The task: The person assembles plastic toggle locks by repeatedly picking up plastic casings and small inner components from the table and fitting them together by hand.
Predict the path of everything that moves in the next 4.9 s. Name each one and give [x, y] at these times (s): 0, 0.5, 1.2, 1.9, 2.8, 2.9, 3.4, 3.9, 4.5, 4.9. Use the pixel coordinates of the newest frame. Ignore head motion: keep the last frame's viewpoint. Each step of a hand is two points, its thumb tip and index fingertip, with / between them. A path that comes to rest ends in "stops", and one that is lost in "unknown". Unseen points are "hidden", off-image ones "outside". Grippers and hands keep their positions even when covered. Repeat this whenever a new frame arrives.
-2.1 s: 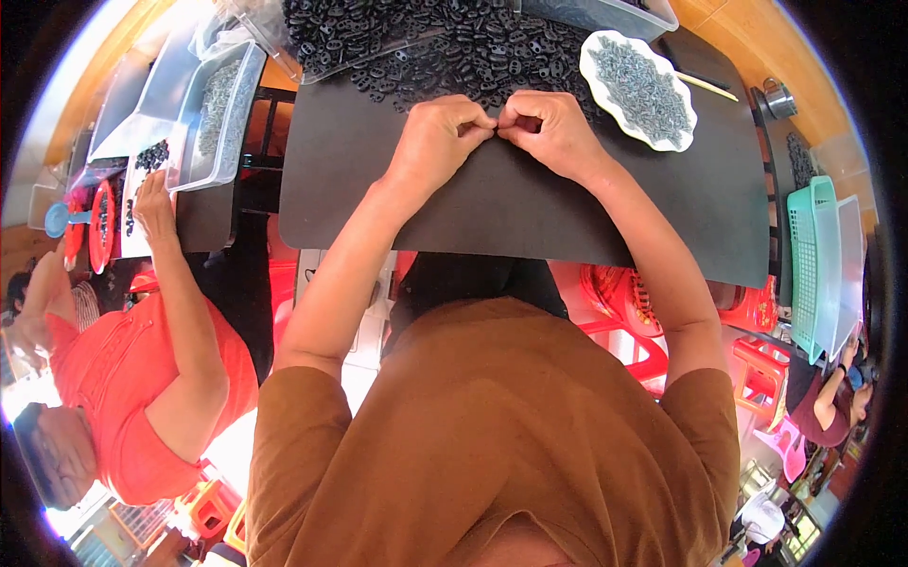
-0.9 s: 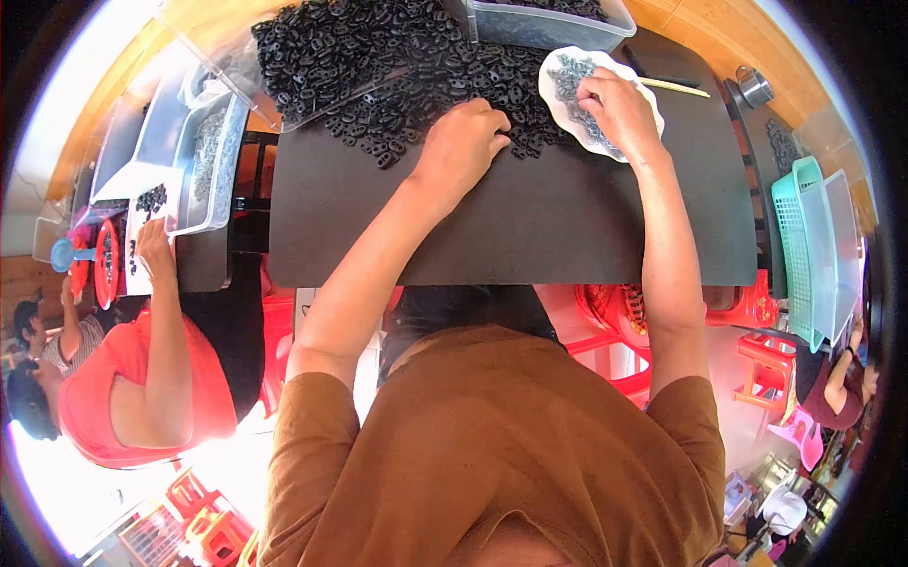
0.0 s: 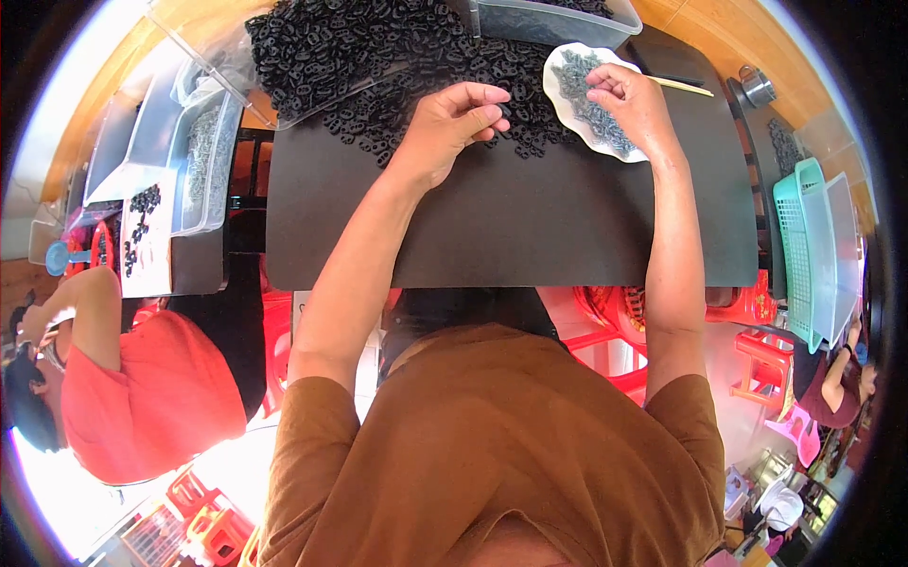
black plastic toggle casing: [505, 109] [505, 108] [525, 116] [514, 119] [520, 120] [521, 121] [507, 117] [515, 109] [508, 100] [510, 84]
small metal spring: [589, 89] [594, 84] [529, 107] [516, 114] hidden hidden hidden hidden hidden hidden
left hand: [497, 111]/[503, 101] [493, 107]/[501, 98] [517, 124]/[517, 110] [509, 124]/[504, 117] [512, 118]/[514, 106] [512, 123]/[514, 113] [508, 101]/[510, 101] [509, 108]/[513, 106] [504, 102]/[499, 87] [506, 89]/[511, 93]
right hand: [595, 93]/[594, 88] [595, 89]/[596, 90] [536, 105]/[533, 105] [517, 117]/[522, 113] [524, 118]/[529, 111] [523, 120]/[527, 114] [561, 89]/[560, 90] [521, 110]/[509, 98] [514, 102]/[513, 100] [523, 90]/[524, 88]

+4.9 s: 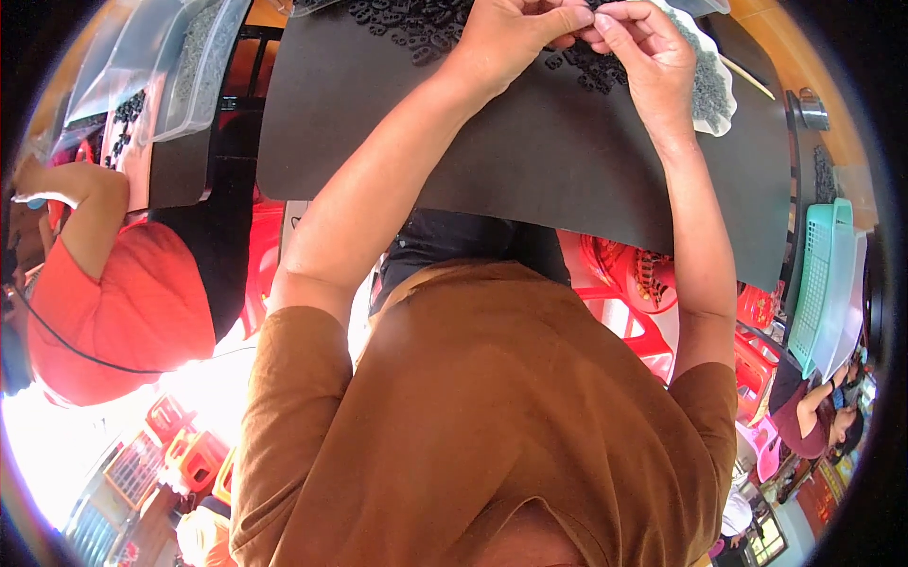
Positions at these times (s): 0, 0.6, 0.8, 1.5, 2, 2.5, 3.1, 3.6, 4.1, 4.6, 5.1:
black plastic toggle casing: [593, 10] [587, 24] [592, 30] [593, 36] [590, 35] [588, 37] [591, 36] [572, 7] hidden hidden hidden
left hand: [589, 13]/[592, 19] [576, 20]/[574, 12] [579, 26]/[577, 16] [585, 37]/[582, 28] [584, 37]/[580, 29] [580, 40]/[577, 33] [583, 41]/[580, 35] [567, 11]/[568, 3] outside [575, 20]/[579, 12] [571, 29]/[566, 22]
right hand: [606, 21]/[606, 19] [610, 31]/[606, 23] [607, 34]/[605, 30] [602, 39]/[602, 36] [600, 39]/[598, 31] [596, 42]/[597, 35] [598, 40]/[603, 39] [601, 30]/[602, 27] [617, 27]/[618, 28] [596, 31]/[591, 23] [602, 24]/[599, 18]

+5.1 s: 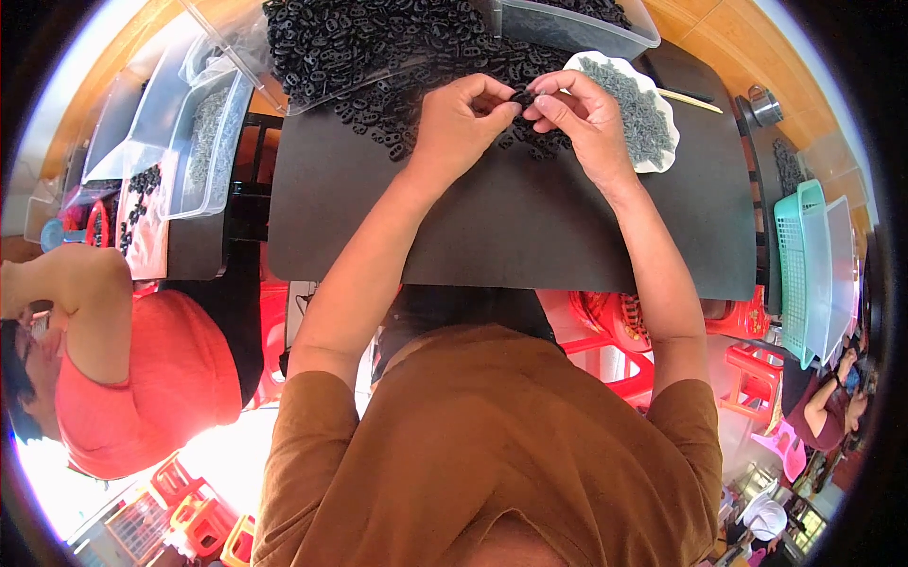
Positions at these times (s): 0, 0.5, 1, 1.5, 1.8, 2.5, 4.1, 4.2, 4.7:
black plastic toggle casing: [522, 99] [531, 112] [527, 114] [518, 99] [519, 98] [519, 111] [496, 169] [498, 171] [504, 155]
left hand: [515, 108]/[511, 102] [520, 114]/[519, 109] [521, 117]/[526, 101] [506, 105]/[510, 87] [509, 105]/[509, 87] [511, 119]/[513, 102] [485, 170]/[490, 160] [487, 171]/[492, 161] [484, 161]/[486, 151]
right hand: [538, 99]/[535, 94] [539, 111]/[535, 105] [536, 114]/[535, 108] [533, 115]/[532, 106] [530, 116]/[534, 96] [523, 123]/[529, 103] [504, 169]/[509, 162] [506, 170]/[510, 164] [521, 157]/[523, 148]

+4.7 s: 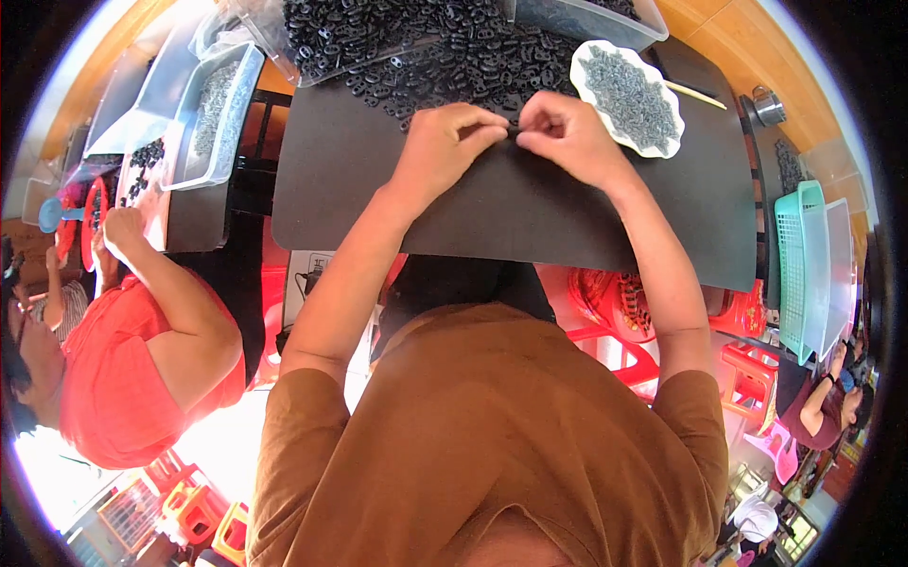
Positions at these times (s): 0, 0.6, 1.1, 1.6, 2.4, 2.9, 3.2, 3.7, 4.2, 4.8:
black plastic toggle casing: [512, 132] [575, 105] [624, 88] [624, 88] [624, 88] [624, 88] [624, 88] [625, 84] outside hidden
left hand: [493, 135]/[495, 126] [472, 124]/[468, 83] [427, 137]/[425, 108] [429, 125]/[434, 111] [414, 122]/[420, 108] [424, 92]/[432, 73] [578, 86]/[577, 75] [619, 95]/[621, 82] outside [607, 84]/[622, 78]
right hand: [529, 134]/[531, 125] [585, 97]/[583, 85] [529, 90]/[515, 76] [502, 85]/[497, 75] [476, 130]/[468, 114] [486, 118]/[484, 110] [540, 142]/[537, 131] [529, 179]/[519, 165] [531, 176]/[520, 161] [527, 166]/[518, 156]

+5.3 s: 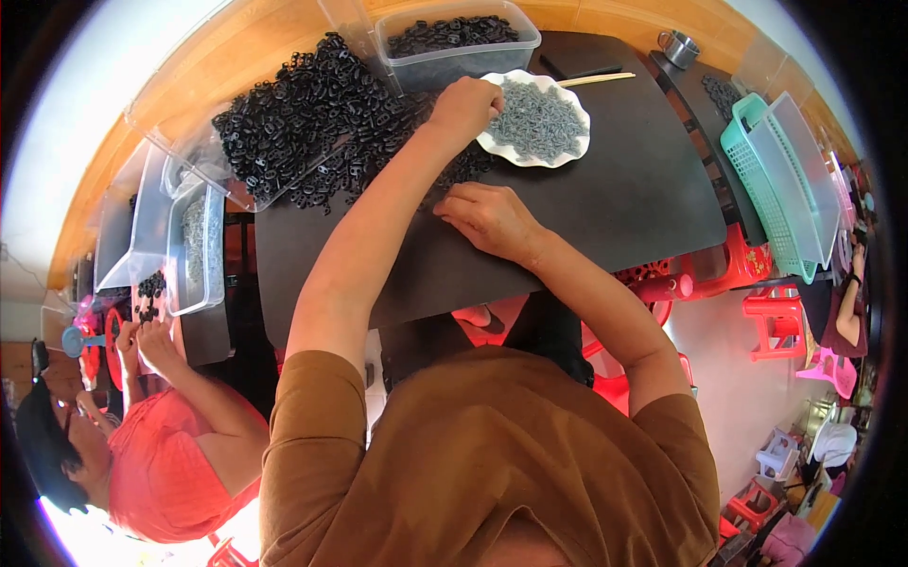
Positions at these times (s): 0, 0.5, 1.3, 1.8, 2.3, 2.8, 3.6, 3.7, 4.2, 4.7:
black plastic toggle casing: hidden [504, 87] [430, 147] [436, 152] stops
left hand: [495, 115]/[496, 110] [500, 97]/[502, 88] [423, 149]/[421, 134] [428, 159]/[430, 149] stops
right hand: [448, 220]/[443, 213] [456, 203]/[454, 196] [437, 153]/[434, 146] [443, 154]/[440, 150] stops

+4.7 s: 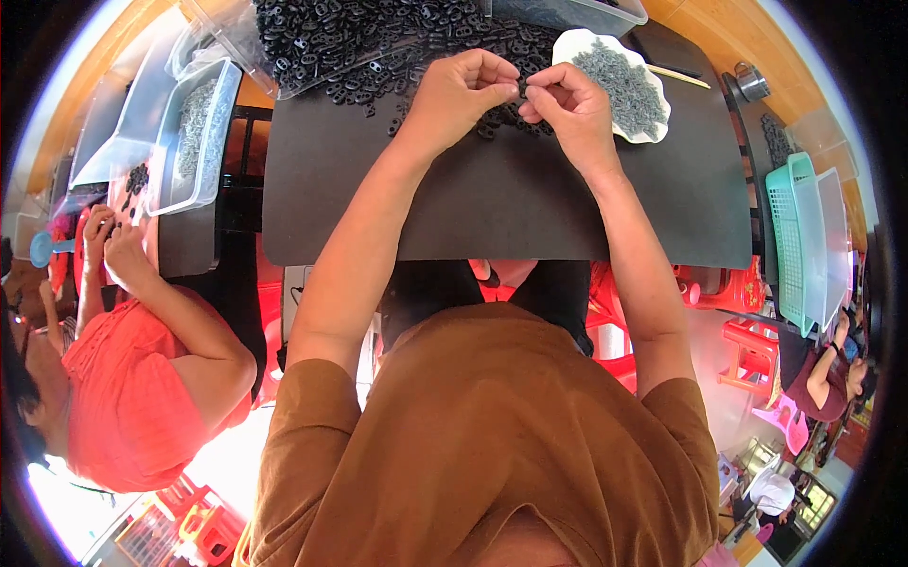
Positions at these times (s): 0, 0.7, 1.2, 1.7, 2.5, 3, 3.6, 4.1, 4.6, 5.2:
black plastic toggle casing: [522, 86] [525, 81] [527, 81] [527, 82] [525, 85] [519, 83] [526, 78] [522, 72] [509, 60] hidden
left hand: [511, 91]/[513, 81] [513, 77]/[513, 65] [515, 78]/[514, 65] [516, 87]/[518, 78] [514, 84]/[515, 73] [510, 83]/[512, 73] [515, 82]/[517, 76] [514, 74]/[517, 63] [505, 63]/[511, 58] [483, 136]/[485, 126]
right hand: [530, 91]/[527, 84] [536, 85]/[533, 75] [534, 86]/[533, 80] [532, 88]/[531, 84] [528, 94]/[524, 79] [525, 90]/[523, 86] [535, 83]/[526, 93] [533, 81]/[522, 88] [541, 75]/[532, 78] [548, 75]/[541, 70]

